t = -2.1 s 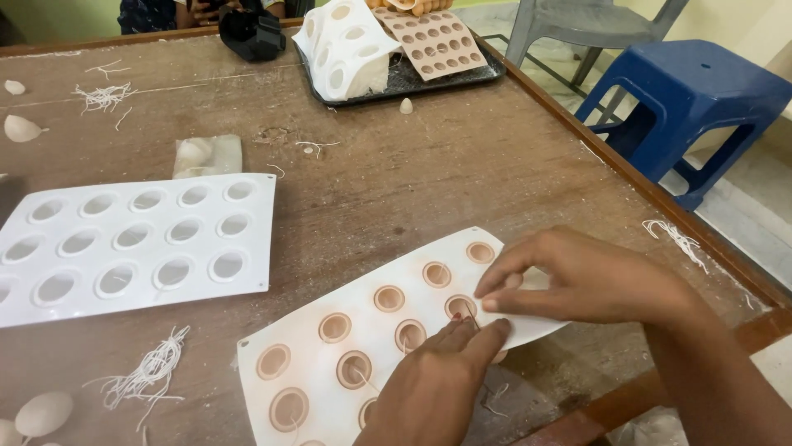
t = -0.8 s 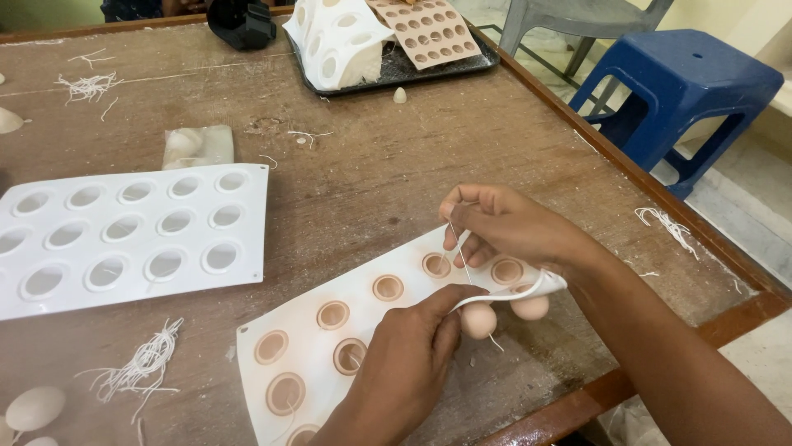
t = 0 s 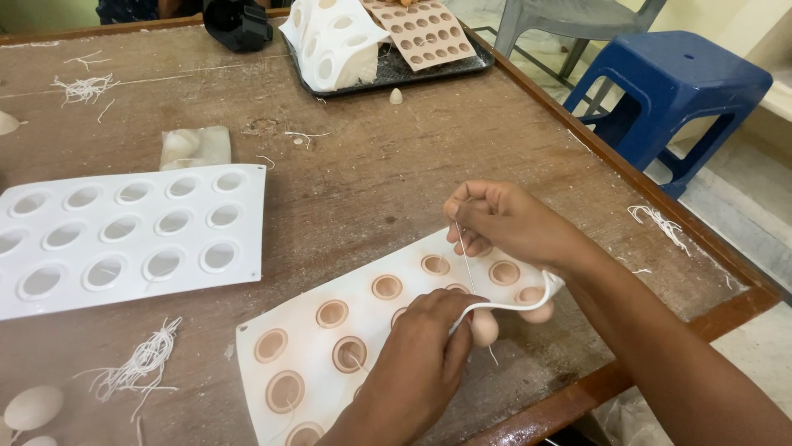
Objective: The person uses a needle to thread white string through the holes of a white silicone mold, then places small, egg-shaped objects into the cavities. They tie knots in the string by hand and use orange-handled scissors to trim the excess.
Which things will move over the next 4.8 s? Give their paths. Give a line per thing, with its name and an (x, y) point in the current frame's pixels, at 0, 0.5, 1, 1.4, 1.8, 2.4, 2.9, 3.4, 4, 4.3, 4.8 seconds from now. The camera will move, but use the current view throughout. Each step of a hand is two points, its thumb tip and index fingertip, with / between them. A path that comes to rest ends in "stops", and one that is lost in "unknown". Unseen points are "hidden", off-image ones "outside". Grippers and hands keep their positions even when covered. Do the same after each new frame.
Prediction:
white silicone mold with brown-stained cavities: (377, 334) (380, 334) (377, 329) (377, 328) (376, 329) (381, 332) (425, 341) (420, 331) stops
long metal needle: (463, 245) (483, 198) hidden hidden hidden hidden hidden hidden hidden hidden hidden
left hand: (468, 328)/(481, 310) (474, 334)/(484, 320) (463, 317)/(470, 307) (463, 313)/(466, 298) (470, 316)/(475, 307) (470, 321)/(475, 317) (344, 353)/(347, 316) (90, 418)/(75, 401) (53, 400)/(48, 386) outside/(4, 388) (156, 419)/(182, 404)
right hand: (451, 209)/(451, 222) (491, 168)/(481, 174) (530, 359)/(534, 335) (495, 358)/(501, 334) (497, 355)/(503, 339) (517, 370)/(530, 355) (487, 320)/(476, 312) (205, 390)/(182, 368) (88, 392)/(79, 384) (88, 394)/(74, 382) (223, 432)/(225, 384)

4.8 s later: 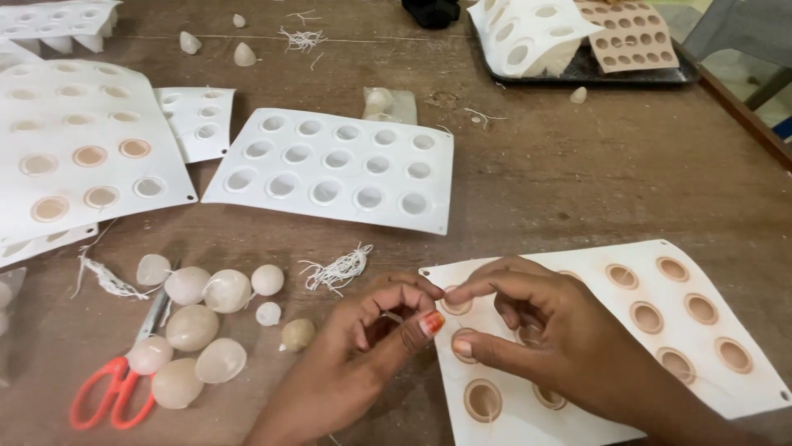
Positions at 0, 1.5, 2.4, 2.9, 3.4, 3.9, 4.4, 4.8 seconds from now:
long metal needle: hidden (692, 327) (595, 335) (607, 352) (600, 355) (598, 358) (581, 347) (576, 340)
short white string: hidden (610, 331) (567, 321) (571, 327) (568, 327) stops
left hand: (432, 321)/(439, 317) (563, 339)/(568, 332) (555, 327)/(566, 326) (556, 327)/(566, 325) (557, 327)/(566, 322) stops
right hand: (463, 351)/(455, 314) (681, 317)/(623, 315) (601, 354)/(594, 332) (591, 359)/(584, 339) stops

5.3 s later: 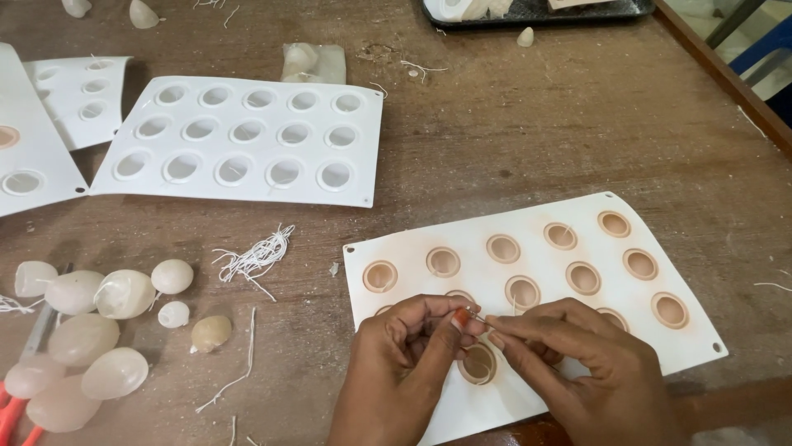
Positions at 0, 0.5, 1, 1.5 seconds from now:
short white string: (475, 316) (478, 326) (492, 335) (491, 334)
left hand: (461, 321)/(476, 308) (464, 323)/(478, 318) (478, 326)/(483, 316) (477, 332)/(486, 320)
right hand: (510, 351)/(501, 324) (516, 359)/(504, 335) (527, 359)/(516, 335) (527, 364)/(516, 339)

